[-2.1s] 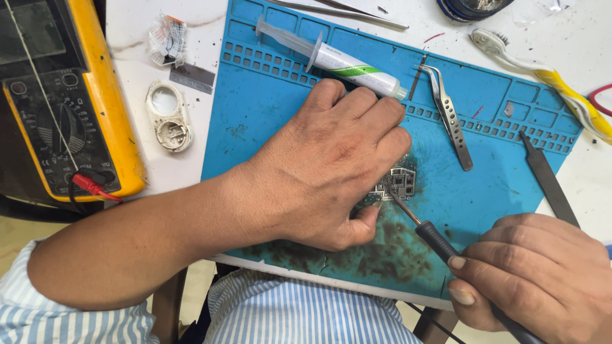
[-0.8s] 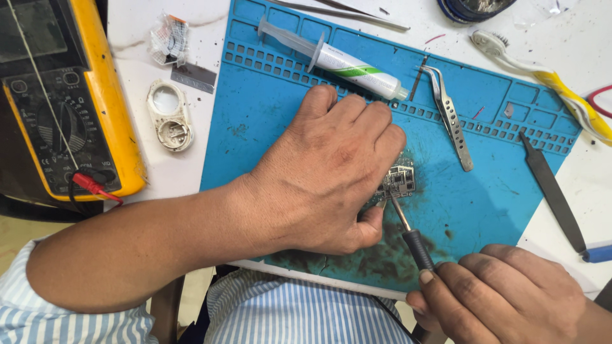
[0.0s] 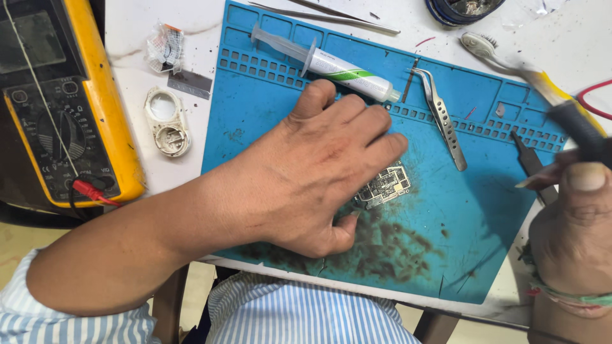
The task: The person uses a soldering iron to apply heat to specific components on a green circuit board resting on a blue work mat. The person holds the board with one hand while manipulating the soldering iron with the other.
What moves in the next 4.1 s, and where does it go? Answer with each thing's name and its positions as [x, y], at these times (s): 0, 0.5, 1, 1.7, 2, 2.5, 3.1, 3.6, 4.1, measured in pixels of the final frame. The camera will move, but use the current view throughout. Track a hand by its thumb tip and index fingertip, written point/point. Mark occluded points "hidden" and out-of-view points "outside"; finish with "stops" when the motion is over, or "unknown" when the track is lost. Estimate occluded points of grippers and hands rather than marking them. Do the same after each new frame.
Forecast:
soldering iron with dark grey handle: [583, 132] [493, 224] [472, 218] [466, 219] [466, 220] [465, 223] [464, 224] [462, 224] [459, 229]
left hand: [346, 222]/[389, 148] [361, 217]/[378, 149] [355, 215]/[381, 159] [355, 218]/[379, 160] stops
right hand: [584, 194]/[564, 182] [530, 231]/[535, 218] [498, 208]/[501, 206] [488, 209]/[498, 207] [488, 208]/[500, 208] [487, 213]/[499, 211] [485, 213]/[496, 213] [482, 216]/[495, 216] [478, 224]/[490, 223]

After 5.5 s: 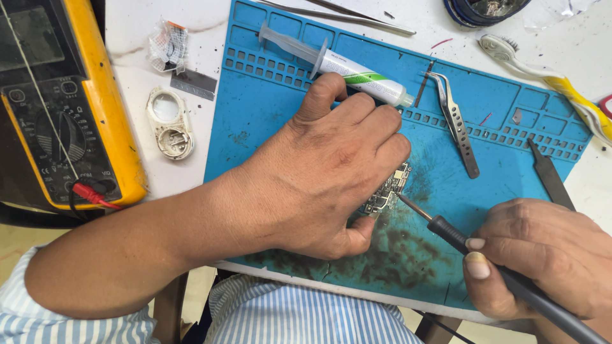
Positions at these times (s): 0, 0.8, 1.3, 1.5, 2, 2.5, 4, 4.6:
left hand: [367, 222]/[373, 157] [368, 223]/[376, 159] [365, 221]/[376, 160] [365, 221]/[375, 160] [367, 222]/[377, 162] [366, 222]/[377, 165] [362, 224]/[380, 166] [363, 223]/[383, 167]
right hand: [465, 245]/[487, 242] [462, 244]/[481, 241] [459, 247]/[478, 244] [457, 247]/[475, 243] [458, 249]/[480, 245] stops

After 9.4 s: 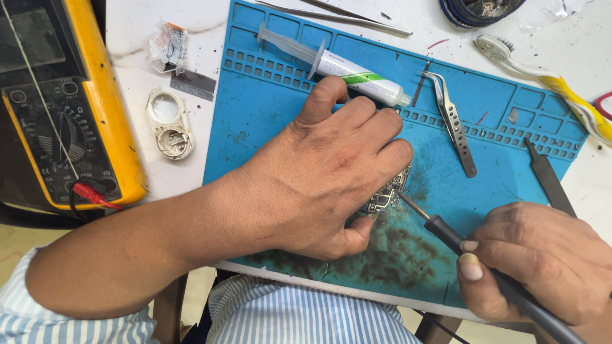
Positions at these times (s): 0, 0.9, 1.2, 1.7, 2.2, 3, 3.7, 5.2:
soldering iron with dark grey handle: [456, 242] [457, 241] [456, 241] [456, 240] [457, 240] [493, 233] [588, 162] [490, 230]
left hand: [365, 223]/[378, 163] [364, 224]/[378, 162] [365, 223]/[379, 161] [366, 224]/[379, 161] [366, 225]/[380, 162] [367, 226]/[389, 156] [372, 229]/[369, 171] [368, 232]/[373, 172]
right hand: [459, 244]/[480, 243] [460, 244]/[479, 242] [460, 243]/[479, 241] [460, 244]/[479, 242] [462, 243]/[480, 243] [513, 238]/[518, 241] outside/[588, 187] [540, 233]/[524, 222]

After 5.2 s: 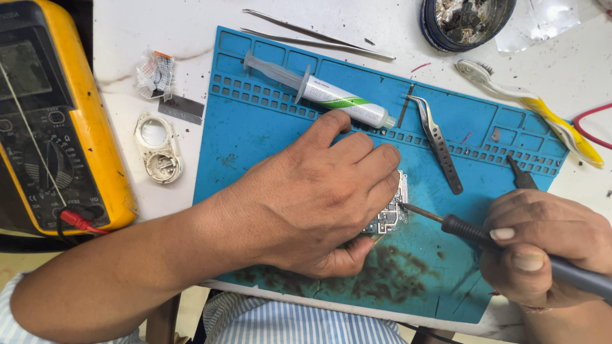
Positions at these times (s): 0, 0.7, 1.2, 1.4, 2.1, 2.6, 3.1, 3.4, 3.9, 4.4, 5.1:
soldering iron with dark grey handle: [482, 238] [477, 242] [472, 240] [471, 240] [464, 242] [461, 244] stops
left hand: [365, 243]/[368, 184] [363, 232]/[369, 183] [363, 231]/[376, 178] [362, 231]/[376, 179] [360, 232]/[380, 175] stops
right hand: [530, 240]/[514, 230] [516, 239]/[507, 236] [506, 237]/[503, 231] [503, 239]/[507, 232] [480, 242]/[495, 233] [469, 247]/[490, 235] [468, 254]/[489, 241] [468, 257]/[487, 242] [466, 259]/[487, 241] [463, 261]/[487, 242] [464, 254]/[486, 244]

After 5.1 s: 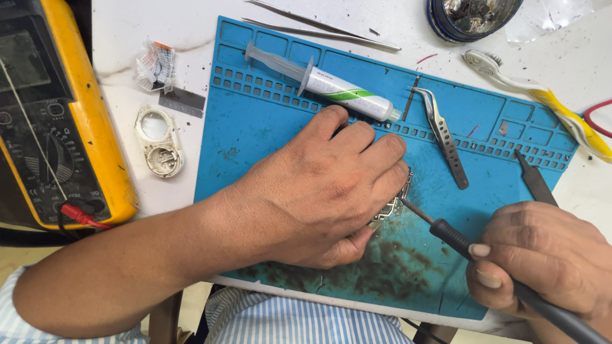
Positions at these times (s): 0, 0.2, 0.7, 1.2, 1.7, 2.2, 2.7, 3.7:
soldering iron with dark grey handle: [465, 246] [464, 246] [465, 246] [487, 237] [478, 231] [471, 236] [443, 258] [429, 265]
small green circuit board: [392, 202] [392, 202] [393, 202] [393, 202] [383, 208] [377, 199] stops
left hand: [365, 229]/[383, 171] [365, 228]/[383, 172] [366, 228]/[384, 172] [365, 228]/[387, 168] [339, 230]/[393, 189] [343, 224]/[392, 164] [340, 219]/[353, 167] [349, 221]/[361, 164]
right hand: [468, 253]/[491, 243] [466, 256]/[490, 243] [467, 253]/[490, 241] [513, 232]/[510, 237] [524, 223]/[519, 217] [499, 230]/[505, 220] [444, 269]/[461, 261] [424, 285]/[441, 272]

